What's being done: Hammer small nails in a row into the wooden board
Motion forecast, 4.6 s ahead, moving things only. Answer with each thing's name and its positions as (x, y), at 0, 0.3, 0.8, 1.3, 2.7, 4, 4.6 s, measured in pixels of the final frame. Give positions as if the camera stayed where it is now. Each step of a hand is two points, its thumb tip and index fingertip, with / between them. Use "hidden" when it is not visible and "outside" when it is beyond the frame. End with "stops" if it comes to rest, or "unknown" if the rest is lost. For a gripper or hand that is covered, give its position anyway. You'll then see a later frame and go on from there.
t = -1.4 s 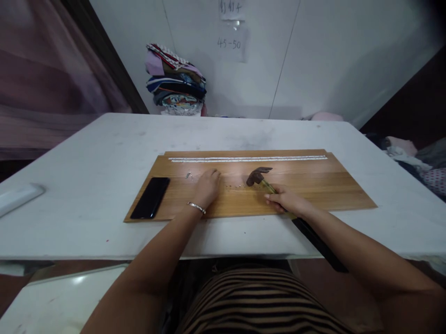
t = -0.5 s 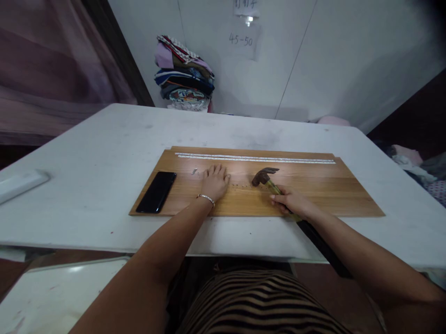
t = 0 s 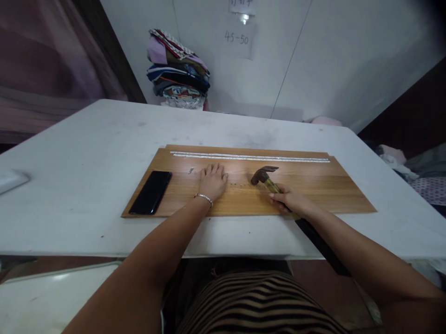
claw hammer with yellow and black handle: (297, 217) (296, 218) (296, 219) (296, 220) (296, 222) (298, 202) (297, 199)
right hand: (267, 196)/(273, 197) (266, 196)/(273, 197) (266, 197)/(273, 198) (266, 197)/(273, 198) (266, 199)/(271, 198) (275, 181)/(277, 180) (274, 178)/(277, 180)

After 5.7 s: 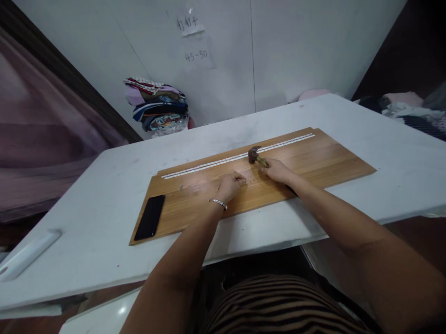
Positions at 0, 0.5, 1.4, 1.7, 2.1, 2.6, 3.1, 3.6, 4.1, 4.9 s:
claw hammer with yellow and black handle: (284, 184) (285, 183) (285, 183) (285, 184) (289, 184) (294, 200) (287, 206) stops
left hand: (242, 181)/(245, 182) (243, 182)/(245, 183) (244, 182)/(247, 184) (239, 179)/(240, 176) (210, 182)/(212, 183) stops
right hand: (258, 167)/(258, 168) (260, 167)/(259, 168) (260, 167)/(259, 169) (261, 168)/(260, 169) (262, 170)/(263, 169) (264, 172)/(265, 173) (257, 182)/(254, 177) (256, 185)/(254, 180) stops

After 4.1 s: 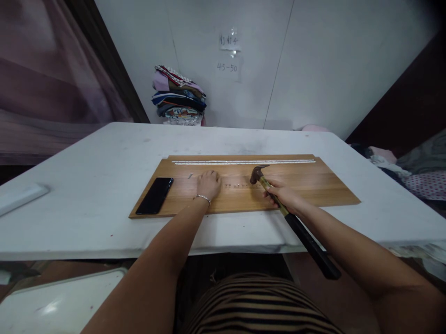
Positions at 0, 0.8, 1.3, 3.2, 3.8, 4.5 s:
claw hammer with yellow and black handle: (286, 212) (286, 212) (286, 213) (244, 196) (216, 203) (218, 206)
left hand: (218, 178)/(219, 179) (218, 178)/(218, 178) (219, 178)/(218, 179) (254, 157)/(253, 165) (250, 172)/(246, 180) (249, 174)/(246, 185)
right hand: (264, 189)/(260, 183) (264, 189)/(260, 183) (262, 189)/(259, 184) (242, 174)/(239, 163) (276, 173)/(279, 174) (278, 173)/(278, 174)

